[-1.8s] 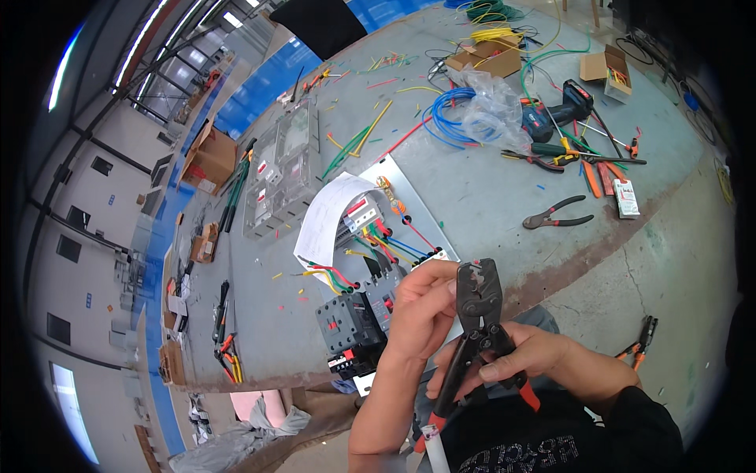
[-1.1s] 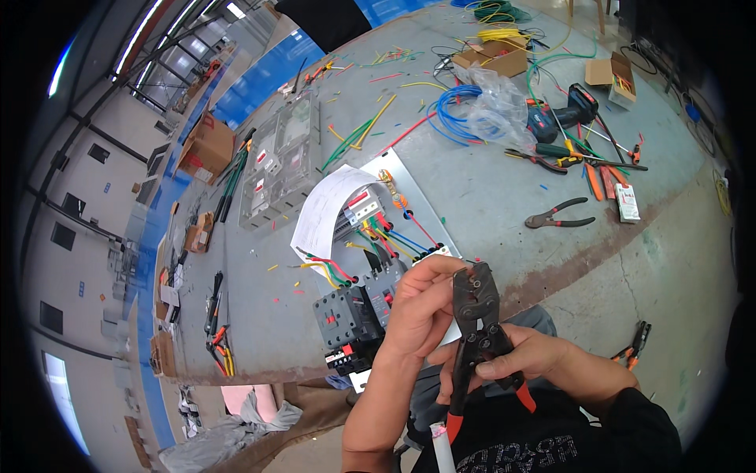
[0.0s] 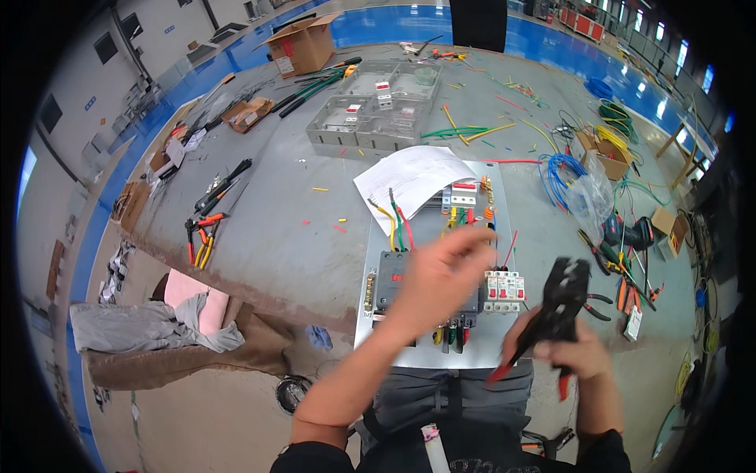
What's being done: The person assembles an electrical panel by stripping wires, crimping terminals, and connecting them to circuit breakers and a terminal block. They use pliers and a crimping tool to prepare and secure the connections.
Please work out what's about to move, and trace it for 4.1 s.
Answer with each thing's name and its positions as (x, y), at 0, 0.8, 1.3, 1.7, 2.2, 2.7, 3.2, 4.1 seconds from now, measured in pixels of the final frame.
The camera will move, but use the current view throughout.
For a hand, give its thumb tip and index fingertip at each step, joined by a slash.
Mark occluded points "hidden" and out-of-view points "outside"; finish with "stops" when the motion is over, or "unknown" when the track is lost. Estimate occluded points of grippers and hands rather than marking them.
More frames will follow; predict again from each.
black crimping tool with red handles: (555, 319) (455, 184) (449, 187) (442, 185) (441, 194) (438, 196) (408, 197) (410, 194)
left hand: (482, 256)/(488, 243) (411, 208)/(415, 207) (413, 207)/(416, 210) (409, 207)/(414, 208) (408, 208)/(414, 209) (400, 211)/(404, 216) (523, 210)/(502, 186) (515, 182)/(507, 171)
right hand: (540, 351)/(516, 338) (465, 194)/(464, 184) (458, 200)/(460, 187) (457, 192)/(454, 177) (464, 195)/(453, 183) (458, 199)/(448, 185) (437, 205)/(436, 189) (435, 203)/(438, 190)

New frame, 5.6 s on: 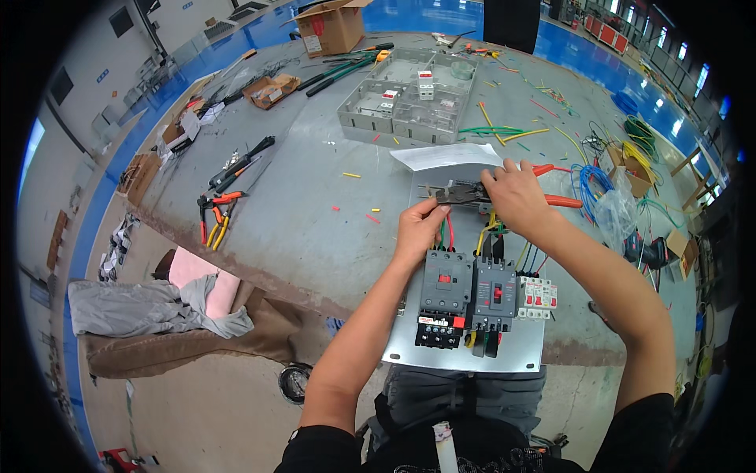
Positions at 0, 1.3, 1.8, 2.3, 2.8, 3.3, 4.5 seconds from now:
black crimping tool with red handles: (475, 193) (464, 190) (448, 195) (478, 192) (480, 191) (485, 173) (545, 248)
left hand: (445, 205)/(451, 208) (561, 204)/(542, 185) (561, 206)/(548, 176) (425, 212)/(427, 209) (443, 207)/(448, 200) (440, 208)/(442, 198) (464, 209)/(461, 208)
right hand: (498, 194)/(495, 182) (487, 206)/(488, 184) (480, 205)/(481, 185) (492, 189)/(490, 181) (499, 196)/(490, 174) (504, 175)/(485, 152) (542, 205)/(537, 191)

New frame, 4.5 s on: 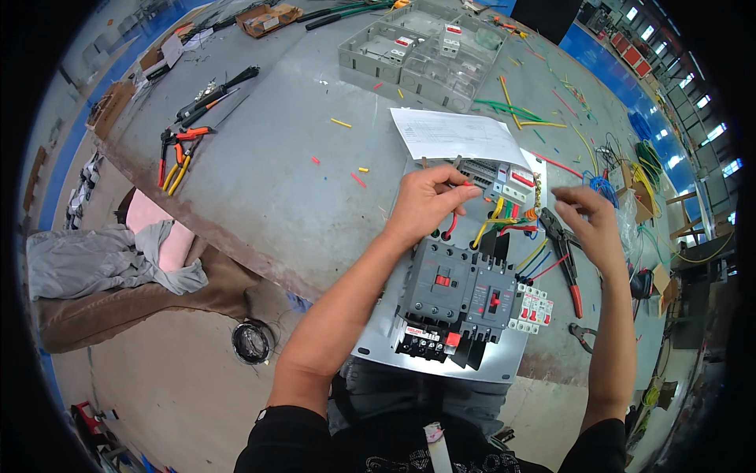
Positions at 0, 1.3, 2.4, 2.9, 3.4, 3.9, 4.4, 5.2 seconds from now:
green-handled screwdriver: hidden hidden hidden hidden hidden hidden (623, 302) (610, 292)
thick red wire: (455, 218) (453, 202) stops
thick green wire: hidden (449, 177) (443, 205) stops
thick yellow wire: hidden hidden (439, 176) (435, 207) (435, 211) (423, 191) hidden hidden
left hand: (473, 193)/(468, 190) (456, 186)/(448, 183) (442, 183)/(436, 176) (443, 180)/(443, 173) (444, 180)/(441, 171) (407, 173)/(408, 162) (508, 262)/(502, 243) (524, 242)/(515, 246)
right hand: (559, 211)/(556, 194) (457, 168)/(462, 172) (456, 156)/(461, 162) (441, 166)/(443, 162) (443, 172)/(444, 166) (596, 273)/(595, 264) (585, 312)/(591, 302) (612, 319)/(617, 312)

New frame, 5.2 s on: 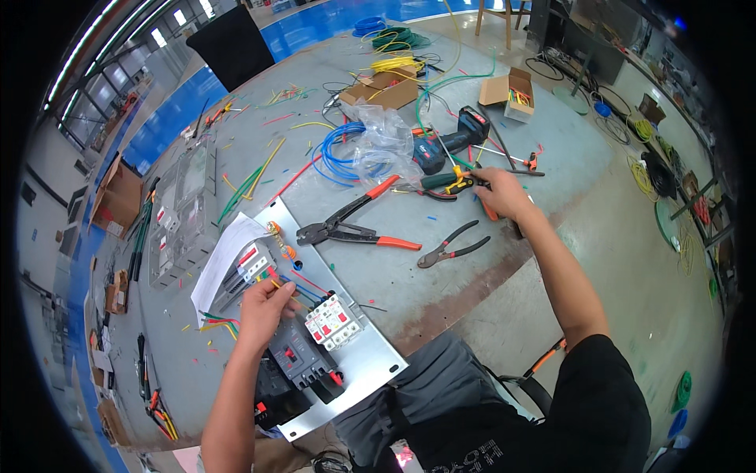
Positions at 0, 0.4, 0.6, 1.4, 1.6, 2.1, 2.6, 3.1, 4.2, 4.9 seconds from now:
orange-handled wire stripper: (488, 208) (488, 208) (488, 208) (488, 208) (488, 208) (488, 208) (482, 179) (475, 156) (304, 258) (303, 265)
green-handled screwdriver: (442, 180) (470, 202) stops
thin yellow wire: (283, 291) (283, 289) (288, 289) (286, 292) (284, 293) (288, 291) (292, 278) stops
left hand: (290, 285)/(294, 291) (294, 283)/(298, 291) (296, 280)/(301, 285) (293, 293)/(299, 285) (294, 291)/(300, 286) (300, 292)/(304, 288) (303, 279)/(306, 284) (297, 277)/(303, 280) (292, 276)/(302, 273) (289, 286)/(297, 273)
right hand: (477, 188)/(476, 177) (484, 177)/(485, 172) (503, 193)/(515, 185) (487, 194)/(490, 191) (510, 188)/(516, 183) (521, 182)/(522, 170) (520, 152)/(514, 144) (525, 155)/(510, 136) (326, 259)/(298, 249) (323, 264)/(291, 256)

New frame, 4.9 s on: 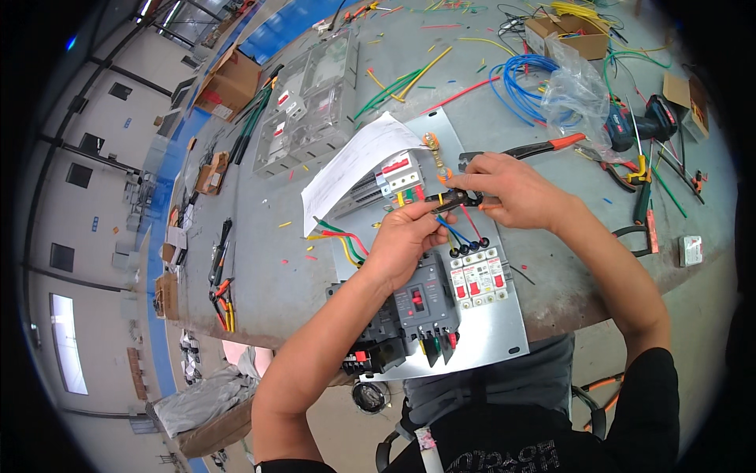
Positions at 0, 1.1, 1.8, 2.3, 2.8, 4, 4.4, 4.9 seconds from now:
orange-handled wire stripper: (462, 197) (463, 205) (462, 203) (520, 119) (496, 177) (474, 199) stops
thin yellow wire: (442, 207) (441, 212) (440, 210) (440, 215) hidden (447, 241) stops
left hand: (437, 217)/(450, 203) (440, 219)/(449, 212) (442, 216)/(450, 212) (441, 216)/(450, 212) (445, 225)/(443, 226) (450, 208)/(452, 207) (452, 211)/(454, 207) (455, 212)/(456, 212)
right hand: (486, 204)/(453, 183) (486, 209)/(457, 187) (488, 210)/(459, 186) (511, 134)/(497, 109) (502, 193)/(483, 166) (495, 211)/(472, 185) (496, 209)/(473, 184) (502, 212)/(477, 186)

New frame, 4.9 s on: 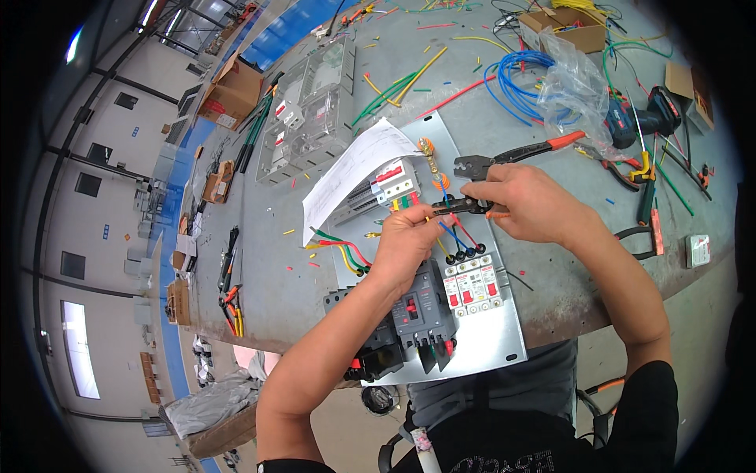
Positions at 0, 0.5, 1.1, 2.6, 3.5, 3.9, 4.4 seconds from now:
orange-handled wire stripper: (471, 206) (472, 205) (530, 121) (479, 202) (507, 167) (523, 154) (501, 204)
left hand: (450, 218)/(451, 219) (451, 218)/(448, 224) (446, 221)/(447, 224) (461, 216)/(464, 218) (462, 210)/(466, 214) (456, 225)/(460, 225) (467, 217)/(467, 220)
right hand: (498, 217)/(471, 191) (495, 214)/(471, 190) (524, 139)/(512, 111) (501, 214)/(480, 190) (508, 166)/(497, 136) (525, 174)/(507, 143) (522, 217)/(498, 188)

